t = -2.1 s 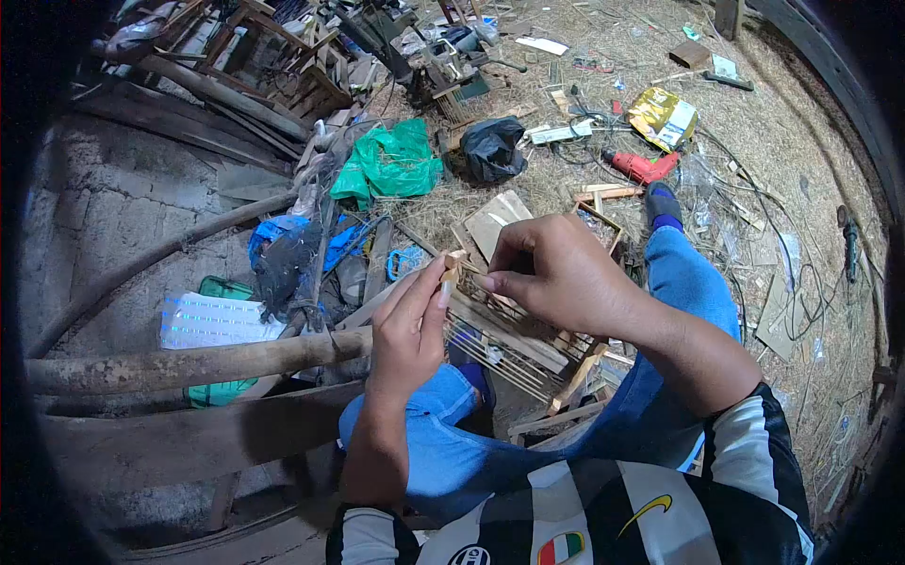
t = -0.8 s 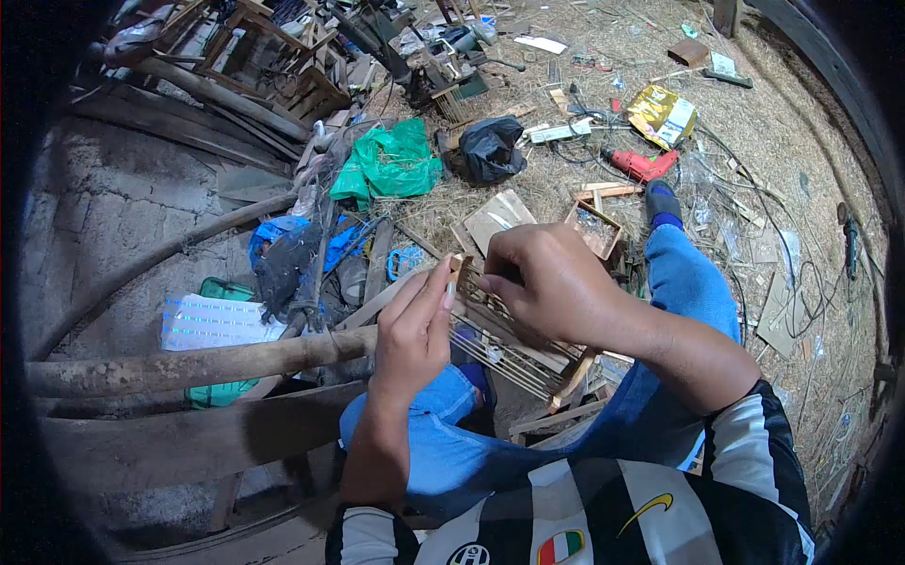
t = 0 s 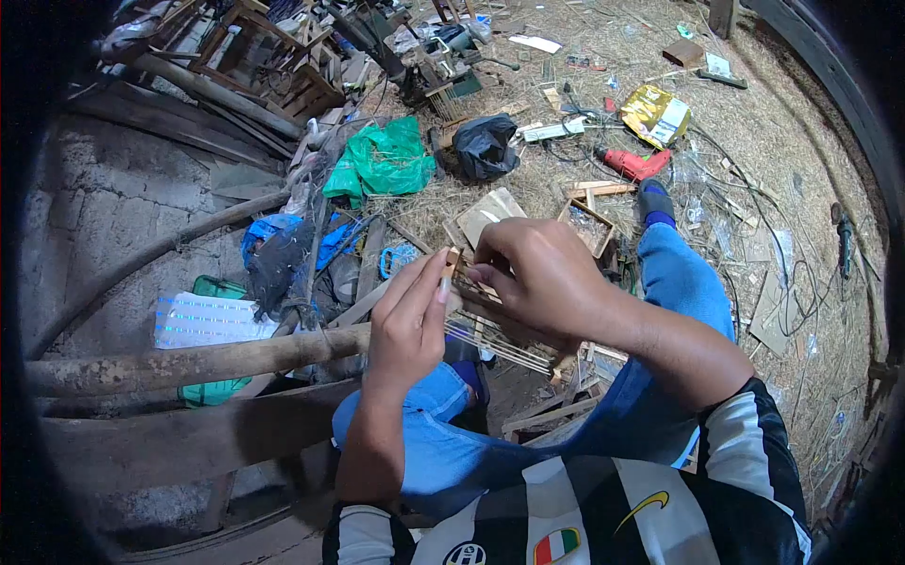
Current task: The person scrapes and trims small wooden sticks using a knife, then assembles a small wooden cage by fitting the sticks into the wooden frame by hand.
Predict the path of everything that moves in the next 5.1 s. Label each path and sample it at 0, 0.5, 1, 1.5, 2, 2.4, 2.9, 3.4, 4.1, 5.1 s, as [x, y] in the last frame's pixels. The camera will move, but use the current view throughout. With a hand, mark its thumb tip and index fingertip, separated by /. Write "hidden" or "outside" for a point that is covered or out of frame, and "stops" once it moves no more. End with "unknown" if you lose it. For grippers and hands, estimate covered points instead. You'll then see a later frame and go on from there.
wooden cage panel with thin bars: [502, 319] [450, 294] [407, 227] [354, 211] [385, 205] [391, 205] [388, 206] [388, 204] [391, 205] [367, 236]
left hand: [438, 288]/[443, 251] [385, 266]/[386, 233] [318, 303]/[329, 255] [386, 291]/[390, 273] [404, 294]/[396, 277] [412, 298]/[405, 286] [408, 300]/[406, 288] [412, 302]/[407, 290] [407, 302]/[401, 289] [340, 312]/[381, 270]
right hand: [482, 273]/[494, 258] [495, 309]/[496, 277] [445, 275]/[440, 249] [417, 264]/[418, 225] [436, 270]/[440, 259] [441, 260]/[448, 253] [442, 260]/[448, 258] [442, 261]/[448, 258] [441, 264]/[452, 264] [404, 319]/[417, 306]

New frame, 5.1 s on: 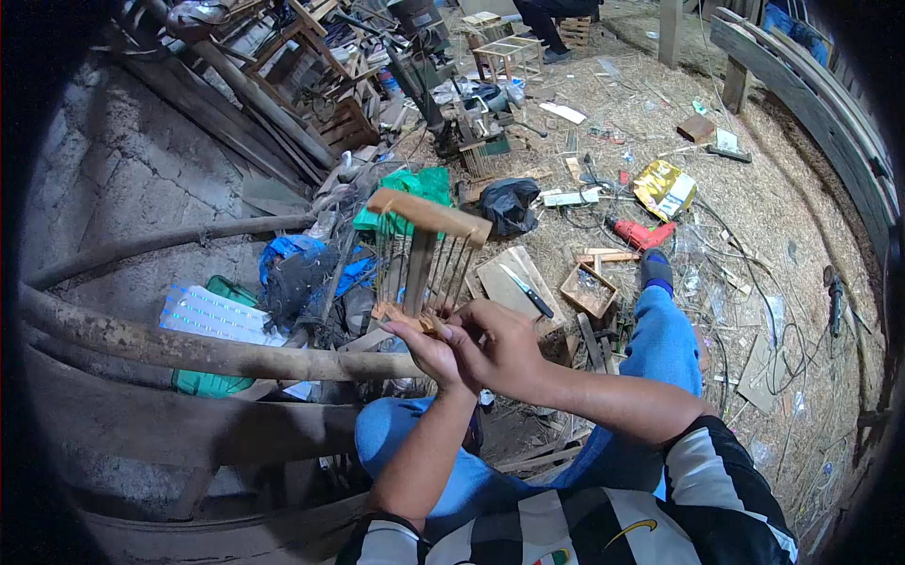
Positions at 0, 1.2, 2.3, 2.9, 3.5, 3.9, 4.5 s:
wooden cage panel with thin bars: [421, 263] [429, 269] [454, 268] [370, 387] [273, 374] [284, 347] [290, 260]
left hand: [381, 325]/[421, 296] [379, 335]/[399, 299] [426, 296]/[460, 306] [405, 390]/[450, 392] [307, 419]/[320, 397] [308, 397]/[311, 391] [304, 309]/[309, 293]
right hand: [449, 332]/[461, 324] [454, 336]/[462, 333] [495, 296]/[508, 248] [306, 356]/[307, 317] [199, 332]/[233, 295] [230, 285]/[278, 263] [463, 185]/[474, 181]

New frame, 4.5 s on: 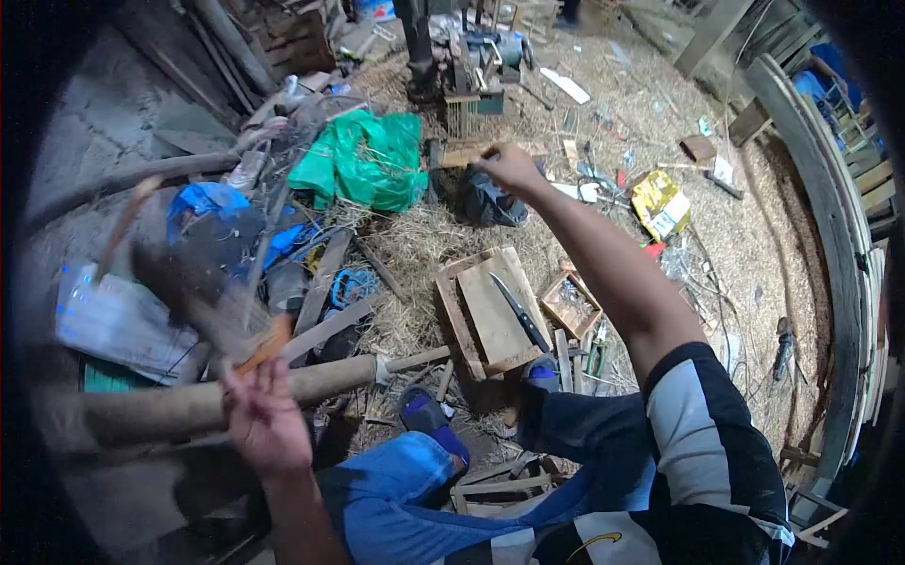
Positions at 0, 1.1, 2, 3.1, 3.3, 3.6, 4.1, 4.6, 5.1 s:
wooden cage panel with thin bars: [191, 290] [230, 232] [180, 366] hidden hidden hidden hidden hidden hidden
wooden cage panel with thin bars: [461, 114] [459, 122] [264, 382] hidden hidden hidden outside outside outside
left hand: [228, 386]/[231, 350] [243, 281]/[247, 271] [220, 458]/[222, 440] unknown
right hand: [472, 163]/[484, 158] [468, 121]/[469, 110] [130, 238]/[206, 186] unknown

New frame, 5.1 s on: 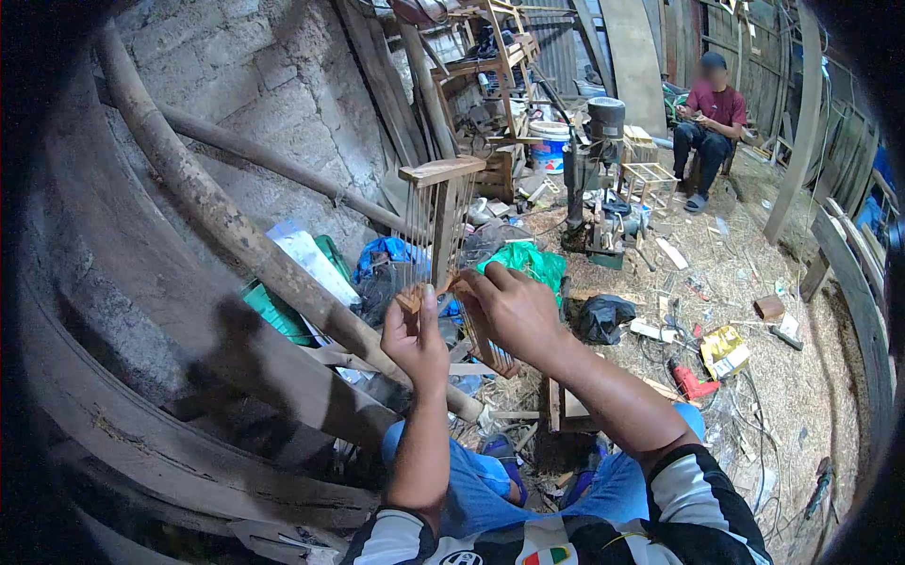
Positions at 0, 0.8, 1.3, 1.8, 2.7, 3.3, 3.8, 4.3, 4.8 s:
wooden cage panel with thin bars: [443, 230] [417, 237] [445, 250] [440, 251] [450, 272] [448, 282] [488, 292] [538, 322] [548, 327]
wooden cage panel with thin bars: [484, 333] [501, 343] [514, 273] [527, 271] [510, 338] [498, 349] [540, 350] [560, 320] [556, 326]
left hand: [425, 295]/[421, 290] [413, 292]/[413, 287] [443, 299]/[448, 293] [437, 299]/[448, 296] [437, 317]/[447, 325] [425, 322]/[434, 318] [467, 327]/[473, 333] [508, 350]/[505, 342] [507, 355]/[511, 351]
right hand: [474, 302]/[474, 281] [487, 312]/[479, 288] [521, 223]/[523, 218] [529, 220]/[532, 219] [522, 248]/[530, 241] [528, 325]/[531, 311] [563, 325]/[564, 312] [571, 289]/[574, 272] [569, 292]/[570, 286]

